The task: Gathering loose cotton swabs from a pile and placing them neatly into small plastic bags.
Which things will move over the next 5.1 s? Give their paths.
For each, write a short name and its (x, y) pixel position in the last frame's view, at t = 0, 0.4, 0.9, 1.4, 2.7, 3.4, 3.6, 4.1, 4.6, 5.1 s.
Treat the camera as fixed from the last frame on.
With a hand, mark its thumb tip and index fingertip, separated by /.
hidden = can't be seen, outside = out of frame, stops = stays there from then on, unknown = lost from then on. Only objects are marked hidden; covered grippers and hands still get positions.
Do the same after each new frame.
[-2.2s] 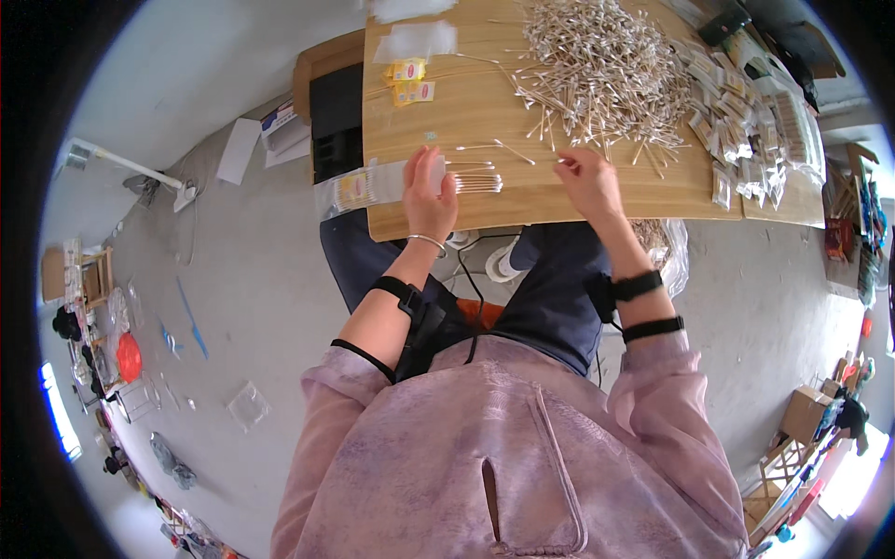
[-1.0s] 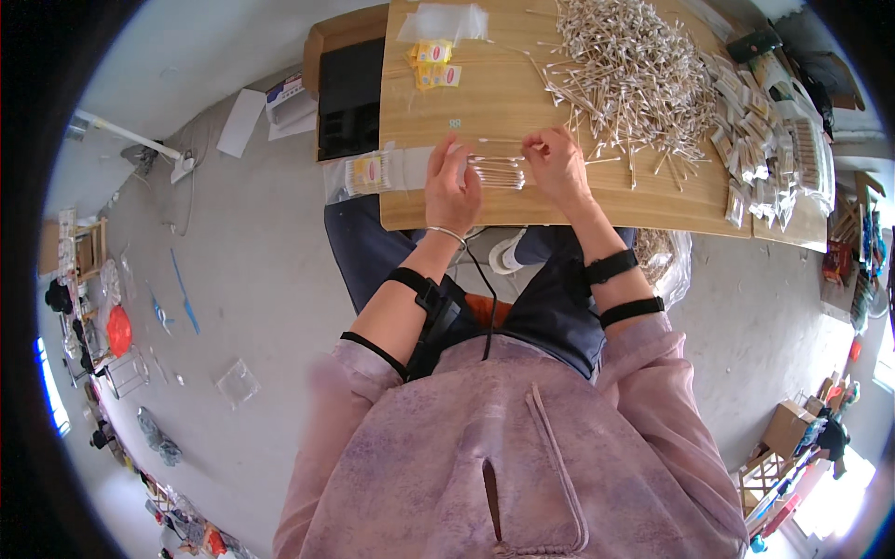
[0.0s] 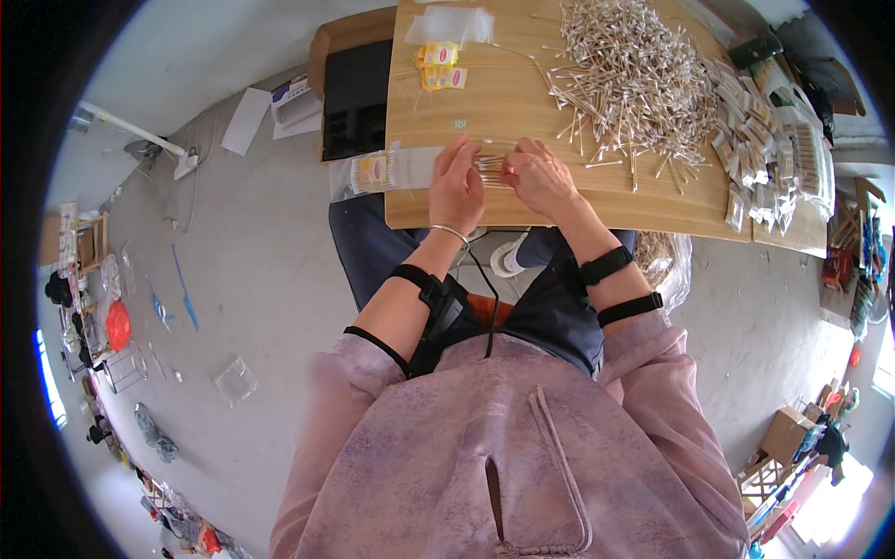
left hand: (469, 170)/(476, 149) (485, 174)/(484, 154) (503, 174)/(501, 165) (496, 159)/(496, 155) (503, 186)/(497, 150) (512, 193)/(505, 163) (513, 188)/(505, 147) (514, 187)/(494, 139) (513, 184)/(496, 139) (510, 176)/(489, 131)
right hand: (507, 178)/(508, 172) (514, 175)/(517, 169) (552, 163)/(552, 156) (546, 162)/(549, 157) (548, 166)/(548, 153) (539, 158)/(539, 153) (519, 156)/(516, 146) (569, 134)/(575, 135) (536, 144)/(541, 139) (550, 137)/(542, 122)

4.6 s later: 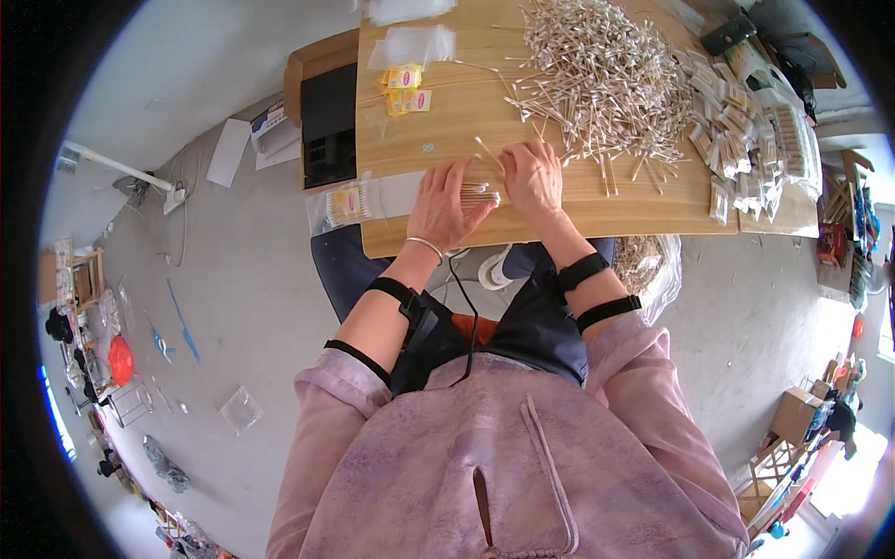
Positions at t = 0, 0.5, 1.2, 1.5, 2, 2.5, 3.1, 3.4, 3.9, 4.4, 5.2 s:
single cotton swab: (489, 152) (482, 163) (487, 185) hidden hidden hidden hidden hidden hidden hidden hidden
left hand: (489, 203)/(468, 158) (484, 195)/(459, 151) (486, 195)/(471, 166) (482, 192)/(469, 169) (478, 192)/(469, 172) (476, 191)/(468, 173) (473, 196)/(462, 165) (476, 201)/(462, 165) (451, 181)/(441, 154) (434, 174)/(430, 148) (437, 175)/(435, 152)
right hand: (509, 158)/(513, 153) (523, 149)/(514, 136) (526, 161)/(527, 147) (532, 142)/(536, 133) (508, 149)/(513, 146) (553, 148)/(556, 143) (546, 194)/(544, 174) (494, 181)/(499, 153) (497, 175)/(511, 147) (480, 187)/(488, 159) (541, 190)/(543, 184)

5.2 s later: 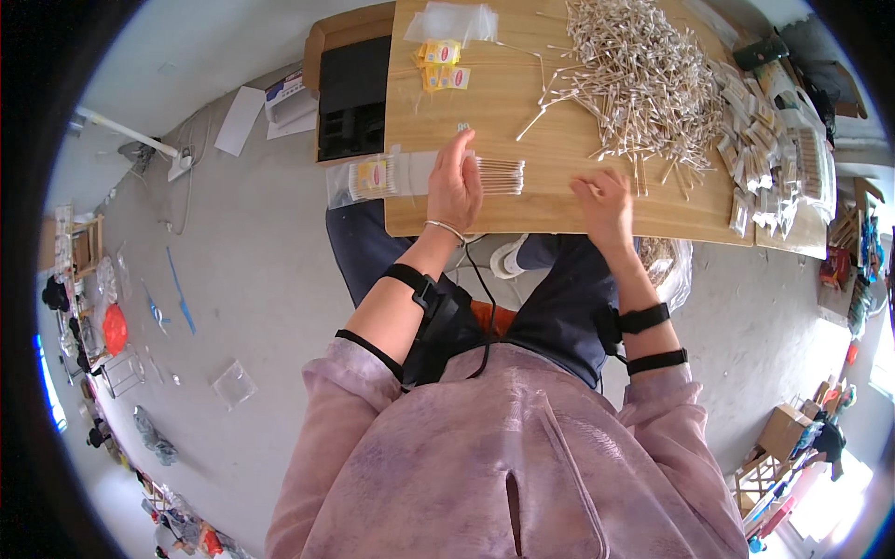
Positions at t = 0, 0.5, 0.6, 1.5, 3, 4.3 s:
row of cotton swabs: (499, 176) (493, 176) (498, 178) (504, 178) (487, 174) (477, 171)
left hand: (471, 156)/(470, 132) (471, 157)/(476, 134) (472, 157)/(477, 135) (473, 157)/(476, 135) (450, 153)/(460, 131) (481, 212)/(474, 182)
right hand: (573, 183)/(575, 177) (510, 166)/(510, 161) (524, 162)/(524, 158) (685, 277)/(694, 274) (502, 153)/(491, 145) (470, 210)/(496, 151)

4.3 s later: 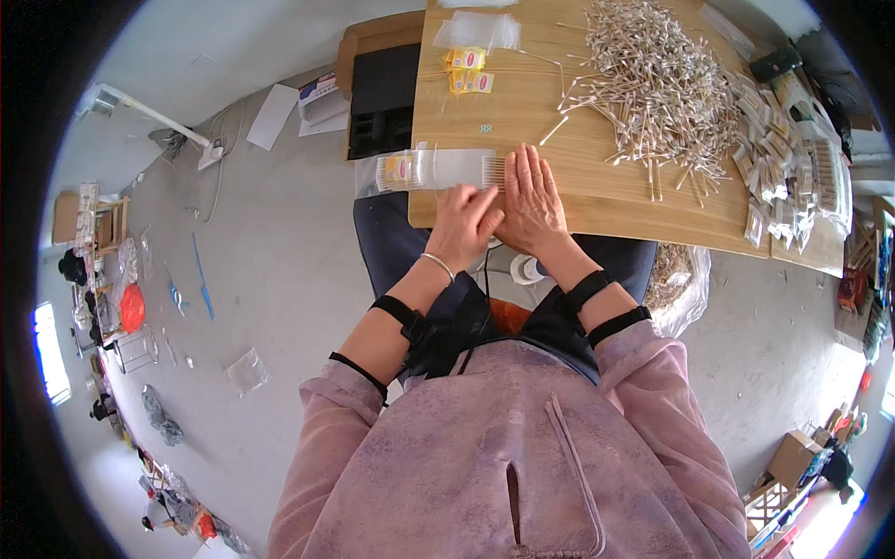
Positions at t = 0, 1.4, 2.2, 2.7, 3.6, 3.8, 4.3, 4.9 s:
left hand: (499, 210)/(493, 182) (521, 218)/(496, 173) (520, 203)/(497, 164) (501, 194)/(495, 159) (539, 140)/(532, 128) (534, 136)/(529, 132) (489, 151)/(485, 152) (478, 165)/(473, 142)
right hand: (489, 209)/(515, 154) (497, 203)/(512, 154) (494, 200)/(512, 154) (494, 201)/(513, 154) (472, 222)/(506, 161) (481, 221)/(506, 169) (470, 220)/(511, 156) (472, 208)/(496, 162)

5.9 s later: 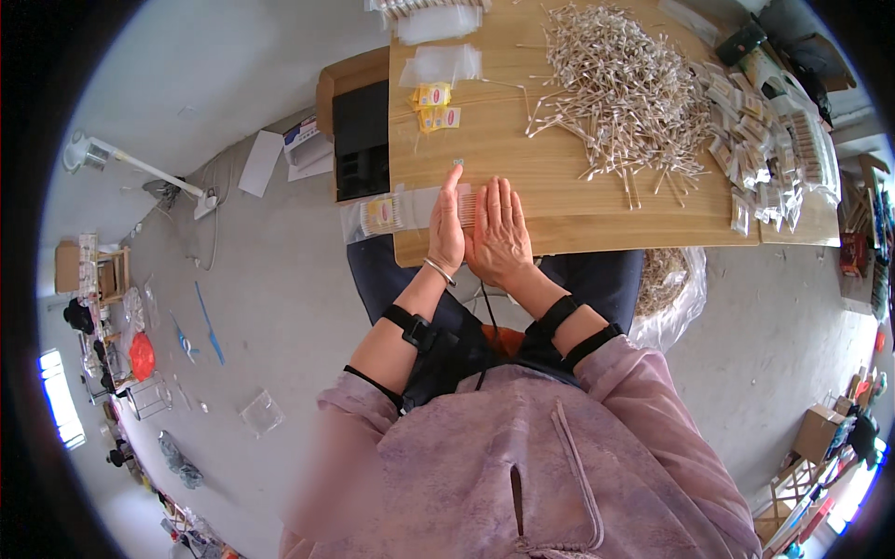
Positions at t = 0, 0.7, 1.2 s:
row of cotton swabs: (468, 207) (425, 208) (413, 209)
left hand: (442, 190)/(456, 166) (397, 190)/(408, 170) (370, 200)/(362, 179)
right hand: (464, 232)/(485, 190) (424, 234)/(436, 191) (418, 236)/(433, 190)

